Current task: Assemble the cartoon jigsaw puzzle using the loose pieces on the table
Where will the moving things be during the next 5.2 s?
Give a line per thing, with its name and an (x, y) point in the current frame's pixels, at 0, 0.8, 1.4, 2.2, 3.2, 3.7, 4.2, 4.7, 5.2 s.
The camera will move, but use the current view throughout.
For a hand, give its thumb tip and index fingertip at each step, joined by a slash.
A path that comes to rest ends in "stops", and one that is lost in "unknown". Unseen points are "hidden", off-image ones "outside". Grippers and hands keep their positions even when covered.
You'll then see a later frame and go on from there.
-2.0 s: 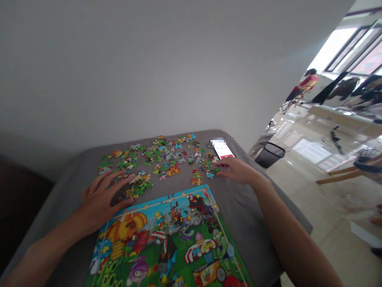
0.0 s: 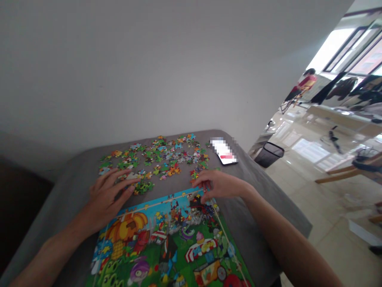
cream puzzle piece: (199, 190) (182, 202) stops
left hand: (131, 187)/(139, 181) (131, 188)/(138, 183) (134, 188)/(142, 182) (130, 184)/(142, 179) (137, 194)/(146, 187) (139, 195)/(147, 189) (140, 196)/(147, 190) (145, 196)/(150, 183) (144, 198)/(150, 186)
right hand: (200, 195)/(195, 187) (225, 158)/(236, 141) (220, 155)/(233, 143) (187, 136)/(190, 133) (167, 217)/(170, 206) (195, 171)/(193, 165) (192, 171)/(188, 159) (195, 166)/(193, 155) (198, 168)/(194, 167)

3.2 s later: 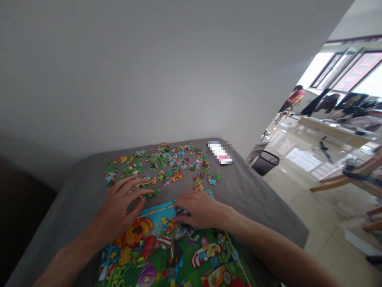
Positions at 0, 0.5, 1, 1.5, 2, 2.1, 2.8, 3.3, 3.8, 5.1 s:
right hand: (174, 221)/(176, 211) (198, 177)/(196, 171) (196, 177)/(192, 165) (199, 172)/(196, 161) (201, 174)/(197, 174) (203, 171)/(199, 164) (188, 187)/(186, 182) (188, 180)/(184, 168) (193, 173)/(188, 165) (171, 183)/(167, 175)

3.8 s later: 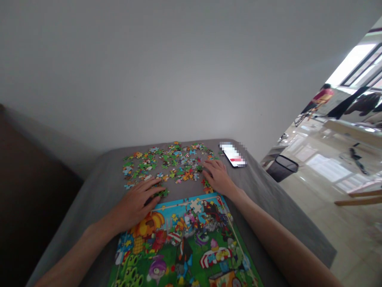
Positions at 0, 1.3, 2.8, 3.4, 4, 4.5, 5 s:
left hand: (161, 198)/(166, 190) (159, 197)/(167, 192) (132, 186)/(132, 174) (134, 173)/(136, 172) (119, 163)/(120, 163) (128, 172)/(127, 169) (131, 175)/(127, 169)
right hand: (203, 172)/(199, 164) (182, 181)/(178, 172) (208, 192)/(201, 190) (205, 194)/(198, 195) stops

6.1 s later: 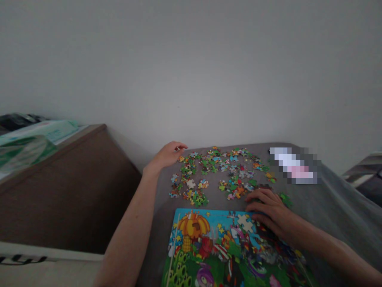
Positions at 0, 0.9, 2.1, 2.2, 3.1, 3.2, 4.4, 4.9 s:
orange patterned puzzle piece: hidden hidden hidden hidden hidden (188, 160) (239, 222) (237, 226)
left hand: (185, 148)/(189, 147) (197, 165)/(197, 163) (174, 168)/(176, 160) (173, 168)/(176, 159) (185, 163)/(185, 160) (187, 160)/(188, 156) (239, 215)/(242, 221) (236, 200)/(239, 202)

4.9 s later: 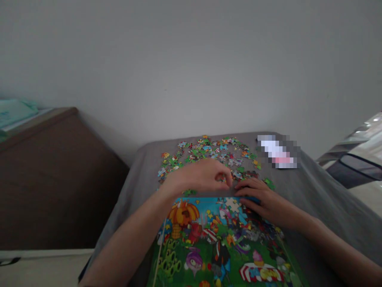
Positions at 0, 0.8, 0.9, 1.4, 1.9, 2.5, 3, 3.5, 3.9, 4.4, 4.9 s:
left hand: (224, 189)/(227, 190) (193, 186)/(191, 174) (197, 183)/(194, 172) (187, 181)/(185, 171) (200, 161)/(199, 160) (212, 175)/(212, 173) (214, 177)/(215, 175) (221, 180)/(224, 173) (218, 178)/(211, 181) (197, 159)/(200, 152) (192, 165)/(197, 161)
right hand: (241, 201)/(233, 199) (240, 201)/(233, 198) (240, 200)/(234, 199) (241, 200)/(234, 199) (240, 200)/(234, 198) (238, 196)/(228, 185) (238, 195)/(226, 189) (238, 193)/(226, 183) (231, 187)/(223, 173) (231, 193)/(220, 180) (232, 197)/(225, 176)

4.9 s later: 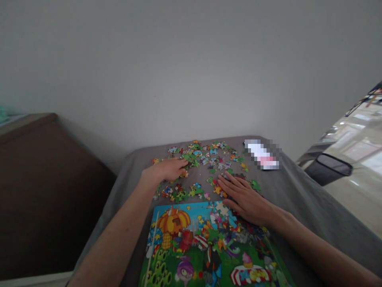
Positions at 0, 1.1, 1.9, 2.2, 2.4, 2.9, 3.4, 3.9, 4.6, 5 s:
green puzzle piece: hidden hidden hidden (179, 153) (223, 222) (219, 236) stops
left hand: (183, 170)/(188, 167) (180, 164)/(187, 154) (186, 158)/(188, 155) (186, 155)/(187, 157) (215, 211)/(217, 216) (190, 159)/(190, 149) (181, 160)/(180, 155) (184, 156)/(184, 149) (197, 155)/(198, 155) (201, 159)/(200, 160)

